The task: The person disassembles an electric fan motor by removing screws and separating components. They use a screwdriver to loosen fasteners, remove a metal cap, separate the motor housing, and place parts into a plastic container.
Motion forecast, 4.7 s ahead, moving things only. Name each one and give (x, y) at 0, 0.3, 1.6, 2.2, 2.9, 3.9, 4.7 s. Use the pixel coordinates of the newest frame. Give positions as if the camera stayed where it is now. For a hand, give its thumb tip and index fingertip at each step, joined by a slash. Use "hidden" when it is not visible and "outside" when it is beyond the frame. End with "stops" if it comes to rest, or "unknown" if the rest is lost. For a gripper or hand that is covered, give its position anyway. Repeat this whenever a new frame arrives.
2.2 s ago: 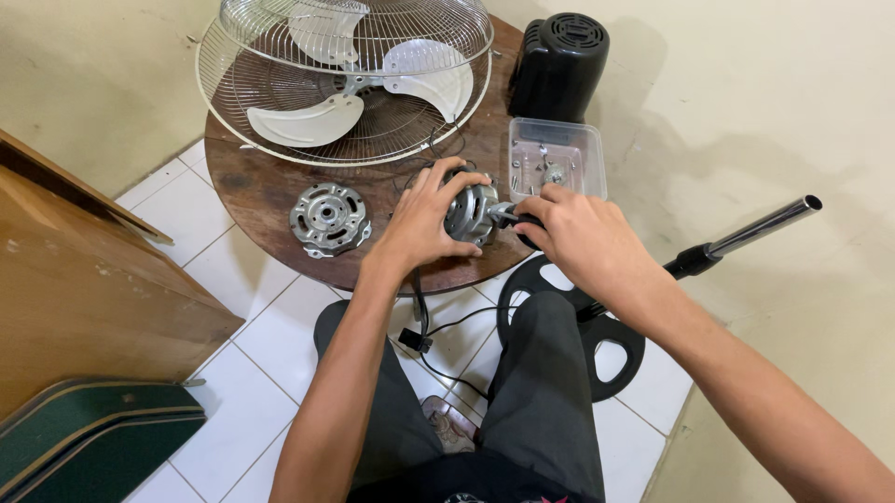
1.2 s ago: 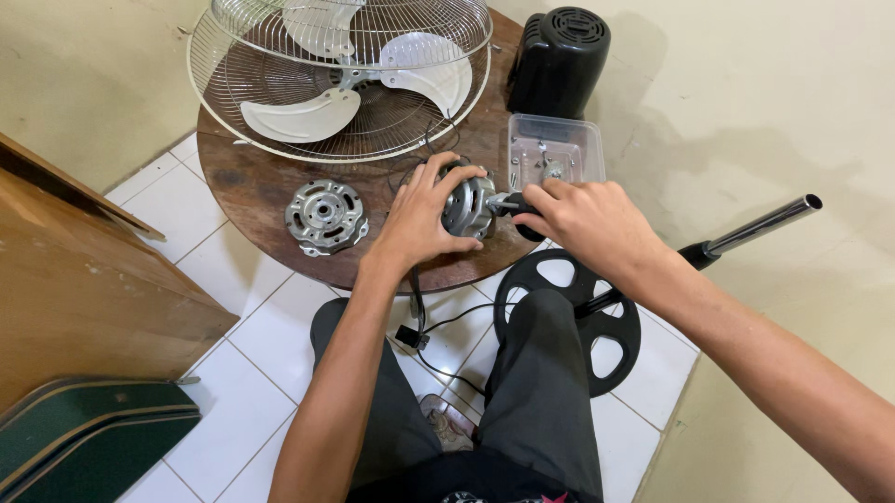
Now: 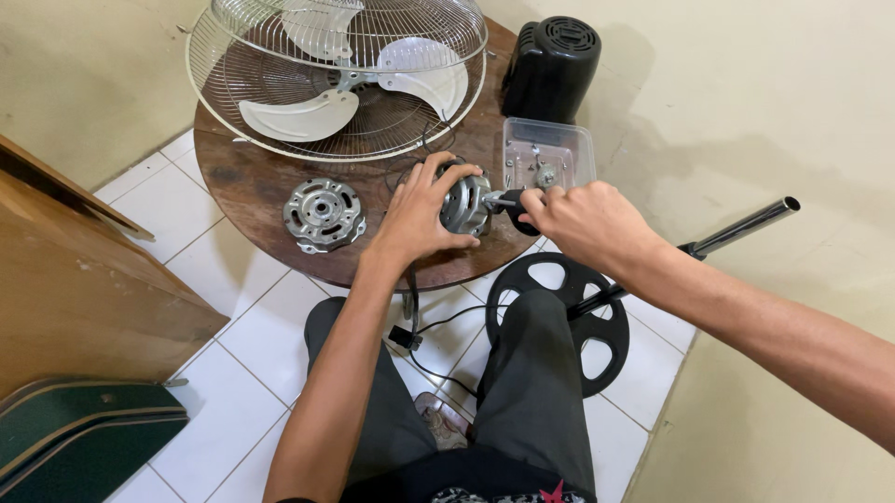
black neck joint with metal bracket: (520, 214) (518, 216) (512, 196) (515, 198) (521, 212) (538, 221) (532, 206)
black-handled screwdriver: (509, 203) (508, 201) (508, 195) (511, 202) (511, 211) (498, 228) (436, 188)
left hand: (472, 249)/(478, 172) (470, 253)/(476, 175) (471, 247)/(475, 169) (471, 247)/(474, 170) (471, 250)/(478, 176) (462, 233)/(496, 212) (448, 182)/(456, 176)
right hand: (525, 219)/(550, 201) (519, 210)/(546, 202) (518, 211)/(540, 190) (513, 216)/(551, 214) (515, 213)/(551, 236) (492, 245)/(480, 231) (470, 246)/(507, 209)

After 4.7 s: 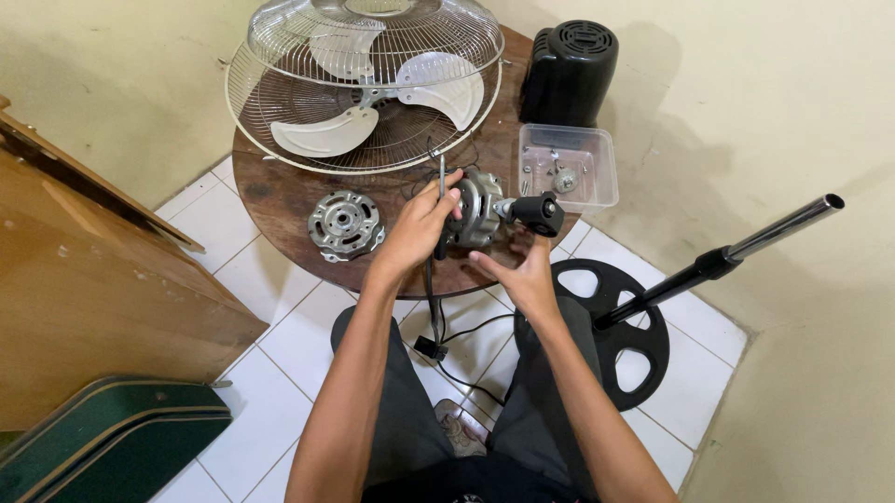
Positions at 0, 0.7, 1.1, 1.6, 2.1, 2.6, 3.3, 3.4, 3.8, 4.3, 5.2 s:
metal fan motor with wires: (473, 208) (476, 224) (466, 224) (477, 234) (505, 240) (504, 234) (510, 219) (509, 221) (500, 241) (497, 247) (491, 251)
black neck joint with metal bracket: (537, 214) (530, 246) (496, 247) (479, 289) (503, 291) (477, 270) (544, 238) (540, 244) (499, 280) (477, 297) (473, 298)
black-handled screwdriver: (442, 200) (432, 214) (435, 199) (453, 220) (472, 242) (453, 226) (463, 231) (467, 234) (452, 255) (450, 282) (452, 282)
left hand: (452, 194)/(462, 187) (444, 203)/(461, 195) (443, 205)/(439, 201) (446, 255)/(461, 217) (486, 261)/(494, 219) (476, 240)/(470, 201) (478, 237)/(487, 206) (480, 240)/(487, 207) (463, 261)/(473, 231) (463, 284)/(467, 262) (459, 282)/(460, 280)
right hand: (475, 255)/(513, 218) (462, 266)/(502, 222) (446, 270)/(496, 192) (476, 281)/(503, 211) (487, 290)/(534, 217) (497, 277)/(532, 206) (502, 249)/(538, 195) (501, 253)/(536, 202) (479, 271)/(507, 229) (478, 284)/(493, 246) (488, 290)/(489, 250)

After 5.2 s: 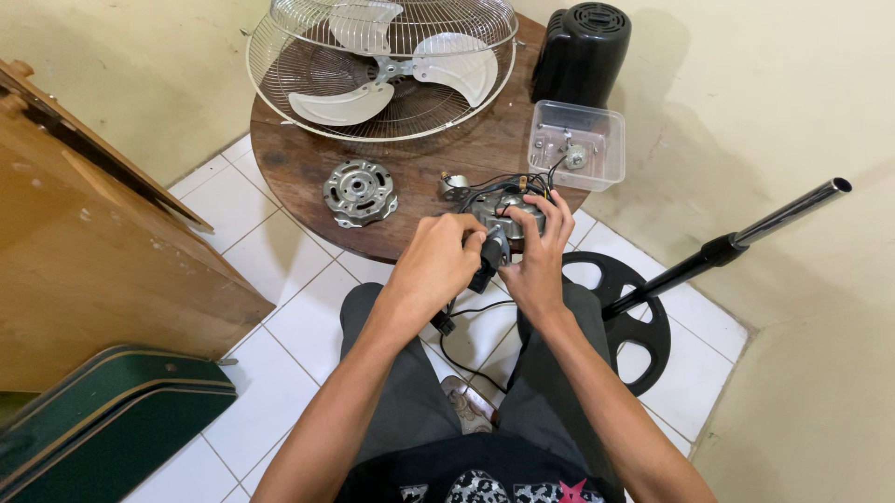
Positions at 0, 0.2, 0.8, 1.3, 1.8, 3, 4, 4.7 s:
black neck joint with metal bracket: (488, 261) (499, 248) (479, 248) (453, 239) (462, 238) (449, 247) (450, 248) (459, 236)
black-handled screwdriver: (470, 239) (466, 234) (456, 223) (448, 213) hidden (440, 226) (425, 226) (433, 221)
left hand: (477, 238)/(478, 239) (487, 241)/(482, 234) (482, 224)/(470, 226) (446, 214)/(431, 199) (463, 216)/(440, 223) (455, 213)/(418, 240) (427, 231)/(416, 225) (431, 211)/(427, 206)
right hand: (502, 256)/(506, 213) (493, 244)/(506, 211) (487, 250)/(501, 209) (476, 243)/(485, 199) (477, 242)/(485, 202) (476, 254)/(478, 211) (474, 245)/(472, 207) (483, 232)/(477, 196)

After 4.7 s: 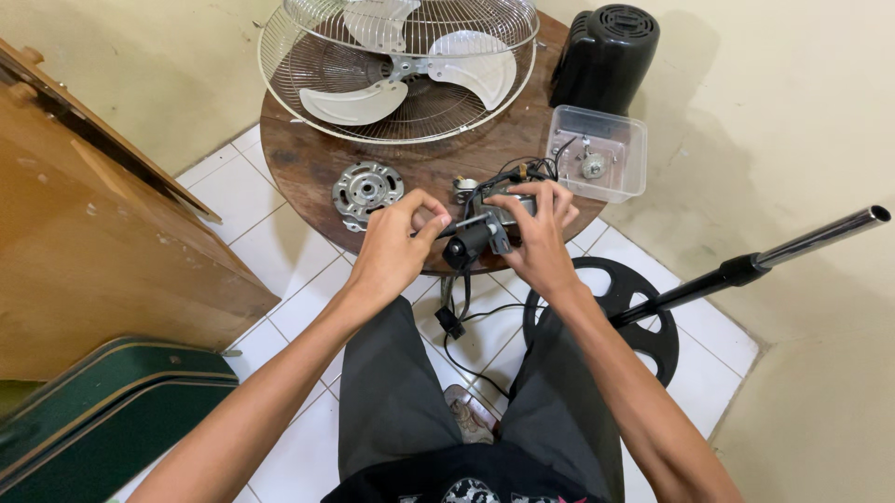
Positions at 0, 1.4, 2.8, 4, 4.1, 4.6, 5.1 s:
metal fan motor with wires: (515, 208) (493, 192) (511, 199) stops
black-handled screwdriver: (445, 231) (442, 249) stops
left hand: (443, 221)/(439, 215) (440, 248)/(436, 243) (444, 246)/(437, 243) (442, 244)/(443, 238) (450, 249)/(446, 231) (450, 247)/(438, 239) (449, 252)/(442, 237)
right hand: (495, 241)/(491, 204) (497, 233)/(474, 200) (494, 240)/(495, 227) stops

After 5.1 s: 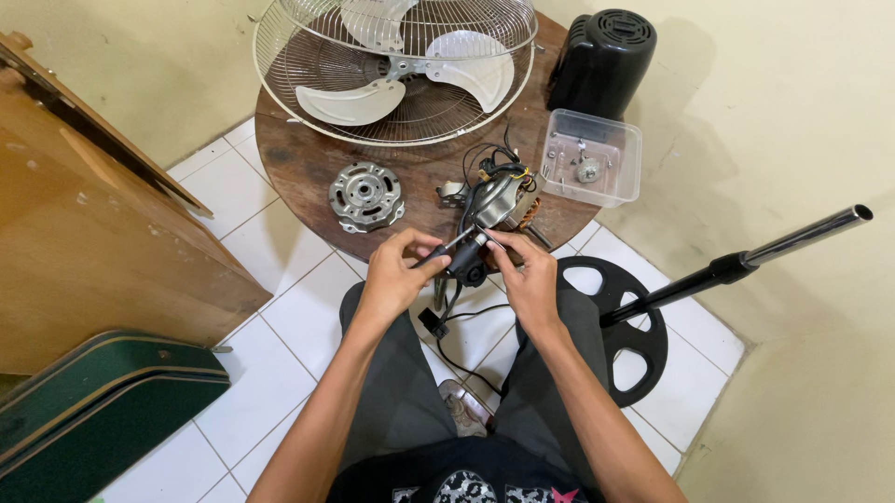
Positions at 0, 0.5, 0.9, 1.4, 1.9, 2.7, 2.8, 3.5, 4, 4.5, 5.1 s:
black neck joint with metal bracket: (470, 263) (467, 268) (474, 276) (513, 273) (600, 166) (600, 158) (592, 164) (636, 163) (556, 160) (407, 137) (308, 163)
black-handled screwdriver: (439, 250) (439, 255) (445, 267) (488, 262) (592, 135) (595, 106) (590, 101) (569, 94) (555, 119) (351, 118) (253, 159)
left hand: (447, 256)/(440, 241) (435, 255)/(438, 251) (450, 266)/(452, 256) (492, 266)/(494, 251) (592, 142)/(595, 129) (593, 112)/(592, 102) (590, 107)/(589, 97) (581, 100)/(568, 92) (590, 163)/(557, 118) (386, 119)/(369, 118) (270, 145)/(267, 155)
right hand: (492, 246)/(488, 230) (486, 252)/(482, 237) (495, 262)/(487, 234) (531, 245)/(524, 230) (632, 127)/(625, 113) (636, 111)/(618, 111) (623, 118)/(610, 120) (675, 112)/(656, 113) (582, 125)/(563, 127) (429, 164)/(434, 126) (319, 180)/(313, 140)

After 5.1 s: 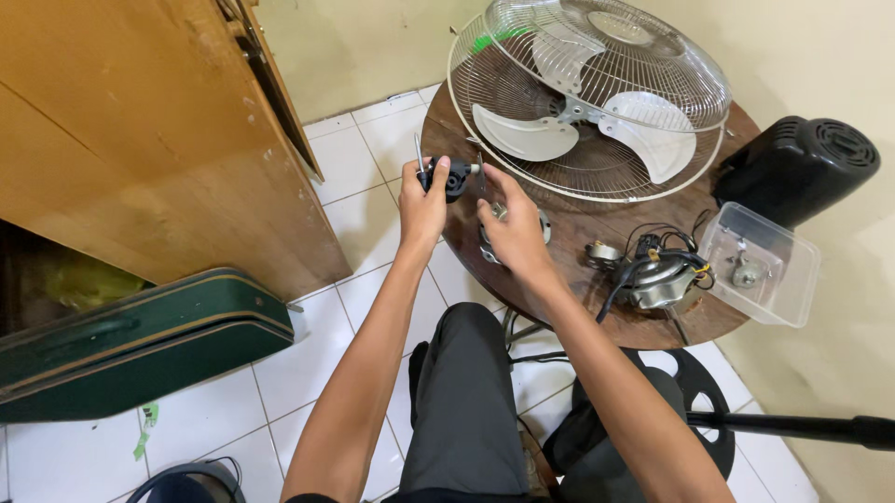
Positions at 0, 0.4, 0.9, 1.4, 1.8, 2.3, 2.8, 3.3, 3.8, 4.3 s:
metal fan motor with wires: (660, 281) (660, 281) (660, 281) (638, 276) (646, 277) (637, 271) (648, 279) (673, 282) stops
black-handled screwdriver: (421, 166) (433, 168) (446, 154) (634, 247) (612, 259) (581, 279) (587, 262) (746, 253) (798, 241) (778, 273)
left hand: (444, 159)/(431, 164) (458, 169)/(440, 173) (466, 168)/(449, 159) (659, 272)/(654, 244) (639, 274)/(628, 253) (603, 307)/(597, 279) (606, 273)/(608, 256) (748, 267)/(777, 235) (779, 267)/(800, 236) (732, 265)/(732, 244)
right hand: (481, 205)/(488, 166) (464, 215)/(484, 179) (511, 258)/(524, 214) (653, 307)/(724, 267) (631, 310)/(707, 260) (633, 307)/(703, 253) (635, 313)/(700, 255) (712, 289)/(743, 250) (791, 271)/(799, 237) (768, 282)/(785, 249)

